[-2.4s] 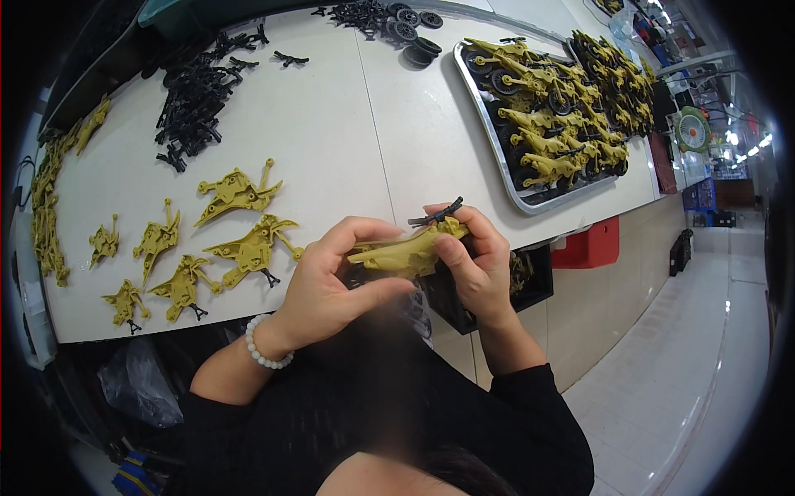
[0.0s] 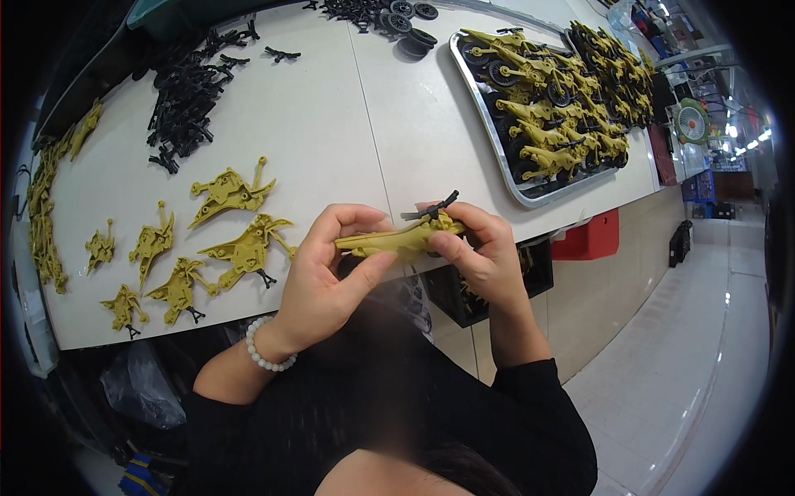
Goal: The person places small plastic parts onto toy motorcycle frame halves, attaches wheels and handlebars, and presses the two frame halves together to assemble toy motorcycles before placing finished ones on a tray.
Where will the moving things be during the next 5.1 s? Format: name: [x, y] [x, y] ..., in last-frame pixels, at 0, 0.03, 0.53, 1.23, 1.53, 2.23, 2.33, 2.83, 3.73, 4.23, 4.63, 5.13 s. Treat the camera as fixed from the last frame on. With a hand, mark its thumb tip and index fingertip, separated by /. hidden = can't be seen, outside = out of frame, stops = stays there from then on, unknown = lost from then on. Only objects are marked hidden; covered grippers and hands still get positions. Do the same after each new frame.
yellow toy motorcycle: [400, 241] [400, 241] [404, 245] [398, 240] [370, 208] [357, 198] [360, 203] [363, 209] [377, 210] [585, 100] [529, 54] hidden
left hand: [386, 256]/[379, 215] [387, 257]/[380, 216] [382, 258]/[385, 231] [390, 254]/[390, 234] [357, 227]/[364, 205] [341, 217]/[353, 202] [349, 224]/[362, 207] [360, 238]/[365, 210] [377, 240]/[376, 221] [407, 265]/[399, 191] [277, 278]/[264, 234] [204, 255]/[190, 230]
right hand: [424, 243]/[421, 211] [425, 242]/[422, 213] [431, 228]/[434, 214] [418, 212]/[414, 223] [417, 230]/[403, 206] [390, 241]/[399, 210] [395, 236]/[403, 218] [385, 249]/[397, 219] [403, 249]/[399, 207] [618, 114]/[616, 97] [557, 46]/[554, 50] [509, 95]/[507, 79]

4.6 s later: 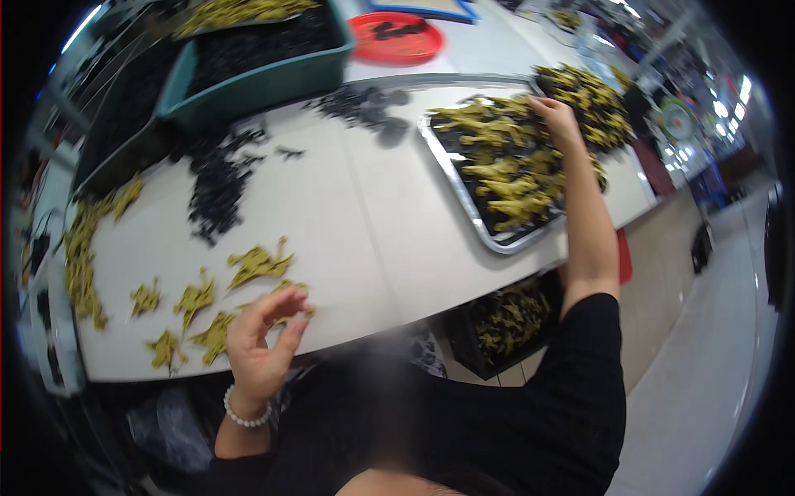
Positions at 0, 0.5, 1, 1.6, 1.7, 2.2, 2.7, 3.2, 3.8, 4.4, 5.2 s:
yellow motorcycle frame half with kickstand: [277, 303] [277, 303] [317, 301] [342, 300] [342, 300] [343, 302] [345, 300] [343, 303] [344, 304] [335, 300] [333, 301]
black toy handlebar: [289, 153] [289, 153] [303, 141] [347, 205] [347, 201] [366, 213] [358, 229] [336, 279] [336, 281] [336, 272] [336, 272]
left hand: [300, 322]/[289, 289] [242, 306]/[232, 285] [306, 327]/[300, 300] [337, 323]/[328, 288] [337, 322]/[325, 286] [336, 322]/[327, 291] [336, 322]/[329, 290] [337, 323]/[330, 290] [337, 321]/[331, 290] [335, 313]/[321, 279] [191, 146]/[181, 139]
right hand: [528, 98]/[528, 101] [473, 161]/[469, 148] [305, 148]/[311, 136] [357, 198]/[364, 187] [351, 206]/[364, 195] [384, 216]/[372, 205] [376, 235]/[363, 227] [357, 280]/[347, 273] [357, 280]/[354, 271] [380, 160]/[383, 146] [391, 180]/[390, 159]

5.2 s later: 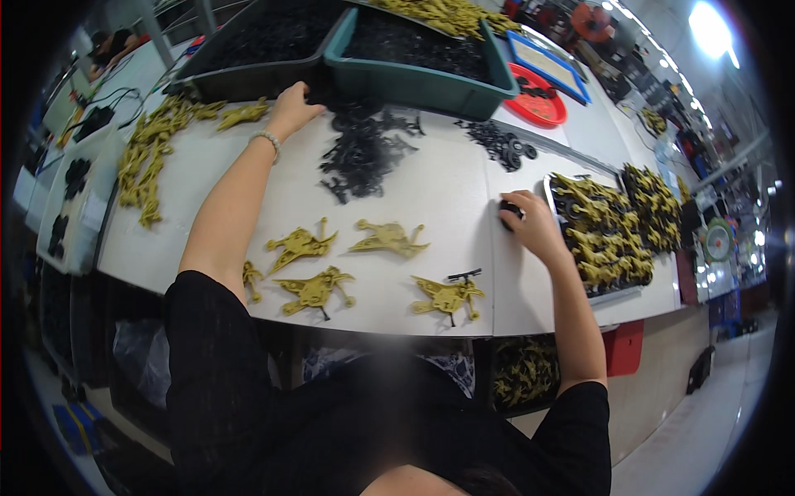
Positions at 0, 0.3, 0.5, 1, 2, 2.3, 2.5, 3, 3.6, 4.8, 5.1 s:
yellow motorcycle frame half: [388, 239] [388, 239] [388, 239] [388, 239] [388, 239] [388, 239] [382, 224] [494, 257] [501, 256] [450, 292] [448, 290]
black spoked toy wheel: [511, 210] [507, 225] [493, 286] [477, 310] stops
black spoked toy wheel: hidden [299, 115] [315, 161] [418, 307] [418, 309] [416, 309] [416, 308] [417, 312] [415, 311] hidden hidden
left hand: [320, 104]/[310, 92] [300, 121]/[296, 106] [314, 183]/[317, 150] [415, 326]/[420, 294] [416, 327]/[420, 295] [414, 327]/[417, 294] [415, 329]/[418, 295] [412, 333]/[421, 299] [418, 331]/[422, 292] [429, 313]/[433, 287] [429, 311]/[433, 284]
right hand: [502, 215]/[505, 197] [502, 238]/[504, 211] [488, 303]/[488, 267] [473, 331]/[473, 302] [472, 326]/[475, 296] [443, 267]/[439, 239] [410, 244]/[396, 224] [521, 258]/[514, 244] [512, 275]/[513, 252] [468, 302]/[467, 277] [458, 301]/[476, 279]

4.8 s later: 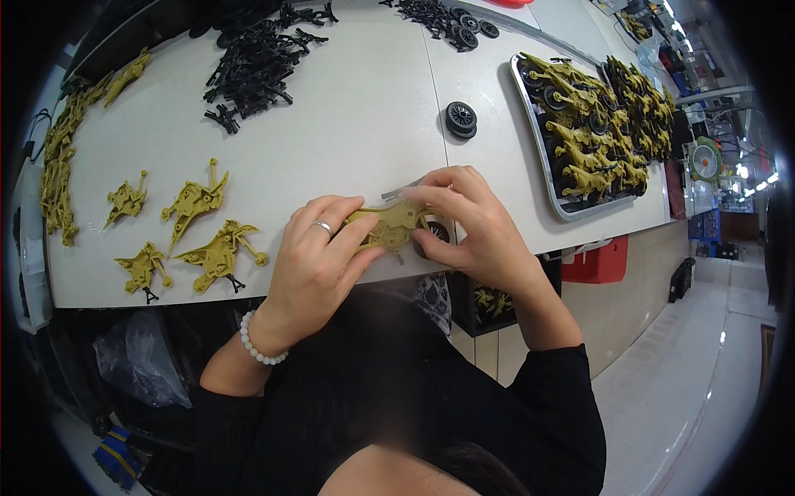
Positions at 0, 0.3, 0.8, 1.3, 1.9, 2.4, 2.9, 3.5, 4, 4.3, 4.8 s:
yellow motorcycle frame half with kickstand: [393, 234] [390, 229] [392, 229] [386, 228] [390, 241] [386, 224] [376, 216] [385, 215] [360, 208] [359, 215] [361, 203]
yellow motorcycle frame half: [393, 222] [390, 218] [394, 219] [386, 239] [387, 250] [388, 233] [377, 225] [386, 223] [363, 220] [361, 229] [364, 212]
black toy handlebar: [397, 192] [401, 186] [404, 191] [422, 212] [423, 222] [396, 187] [379, 177] [379, 179] [317, 194] [318, 212] [325, 181]
black spoked toy wheel: [431, 238] [430, 236] [430, 243] hidden hidden [438, 235] [433, 218] [447, 212] [408, 194] [413, 213] [404, 172]
black spoked toy wheel: hidden hidden hidden hidden hidden [353, 271] [347, 261] [364, 258] [372, 257] [377, 256] [384, 255]
left hand: [371, 252]/[368, 217] [371, 249]/[368, 214] [370, 251]/[374, 217] [384, 259]/[369, 213] [384, 263]/[377, 234] [369, 241]/[373, 229] [361, 237]/[362, 214] [368, 247]/[366, 212] [369, 248]/[370, 220] [369, 250]/[369, 220] [364, 232]/[371, 204]
right hand: [422, 229]/[415, 196] [410, 228]/[430, 195] [405, 232]/[425, 195] [408, 239]/[424, 202] [412, 242]/[407, 223] [420, 200]/[400, 208] [422, 227]/[414, 220] [393, 246]/[394, 206] [390, 257]/[393, 221] [390, 249]/[399, 224] [399, 235]/[405, 202]

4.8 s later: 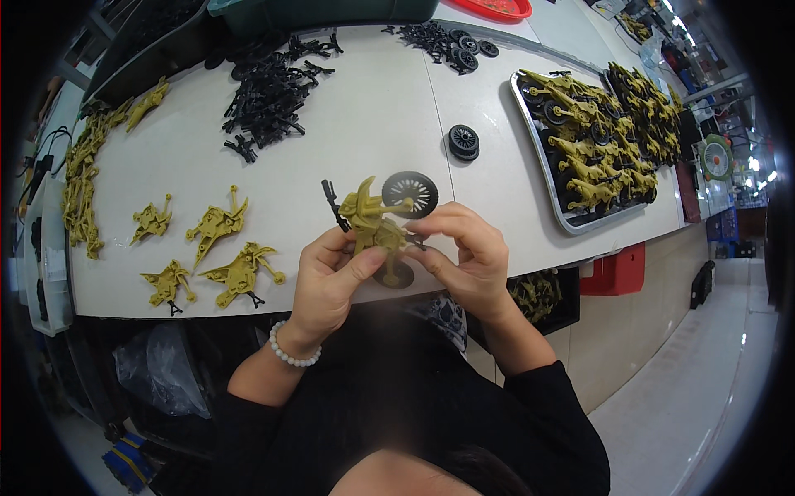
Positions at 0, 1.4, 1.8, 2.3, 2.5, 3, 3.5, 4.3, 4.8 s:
yellow motorcycle frame half with kickstand: [371, 224] [381, 236] [496, 193] [602, 113] [587, 112] hidden hidden hidden hidden
yellow motorcycle frame half: [374, 233] [382, 245] [497, 202] [601, 118] [586, 117] hidden hidden hidden hidden
black toy handlebar: [335, 206] [351, 219] [505, 162] hidden hidden hidden hidden hidden hidden
black spoked toy wheel: [410, 195] [427, 215] hidden hidden hidden hidden hidden hidden hidden
black spoked toy wheel: [394, 273] [394, 281] [465, 222] hidden hidden hidden hidden hidden hidden
yellow motorcycle frame half with kickstand: [240, 273] [240, 273] [240, 273] [240, 273] [240, 273] [240, 273] [240, 273] [240, 273] [319, 252]
left hand: [375, 251]/[381, 226] [391, 263]/[393, 241] [408, 281]/[399, 223] [395, 269]/[395, 228] [395, 270]/[396, 234] [269, 289]/[269, 274] [250, 292]/[253, 283] [214, 307]/[198, 283] [305, 278]/[306, 251]
right hand: [408, 254]/[412, 223] [433, 237]/[430, 180] [543, 192]/[539, 167] [632, 122]/[631, 121] [618, 121]/[619, 120] [611, 88]/[610, 76] [586, 90]/[573, 73] [490, 203]/[464, 187] [330, 162]/[316, 147]

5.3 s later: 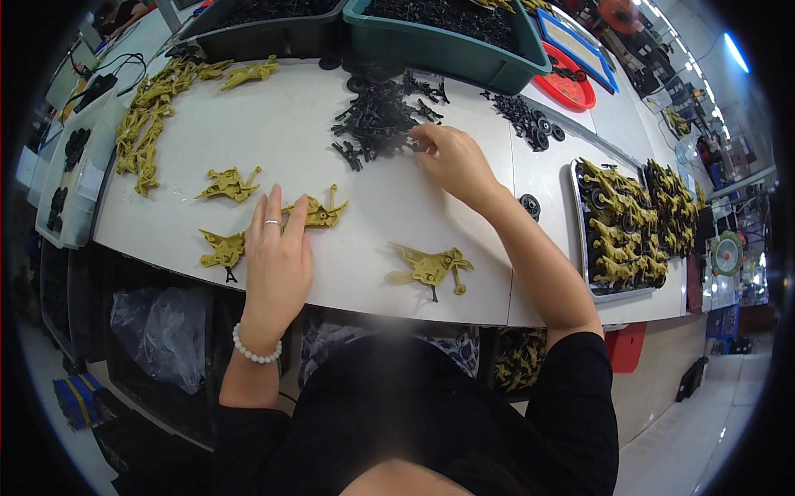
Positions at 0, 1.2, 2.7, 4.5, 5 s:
black spoked toy wheel: [529, 206] [529, 206] [465, 261] [476, 300] [472, 295]
black spoked toy wheel: [528, 213] [528, 213] [441, 272] hidden [407, 284]
yellow motorcycle frame half with kickstand: [429, 268] [441, 281] hidden [443, 274] [443, 274]
yellow motorcycle frame half: [316, 215] [392, 216] stops
black toy handlebar: [411, 143] [459, 252] hidden [460, 252] [460, 252]
left hand: [309, 242]/[310, 203] [410, 296]/[424, 268] [430, 260]/[445, 233] unknown
right hand: [418, 159]/[414, 141] [465, 262]/[459, 253] [454, 292]/[445, 237] [463, 322]/[472, 284] [467, 314]/[475, 288]

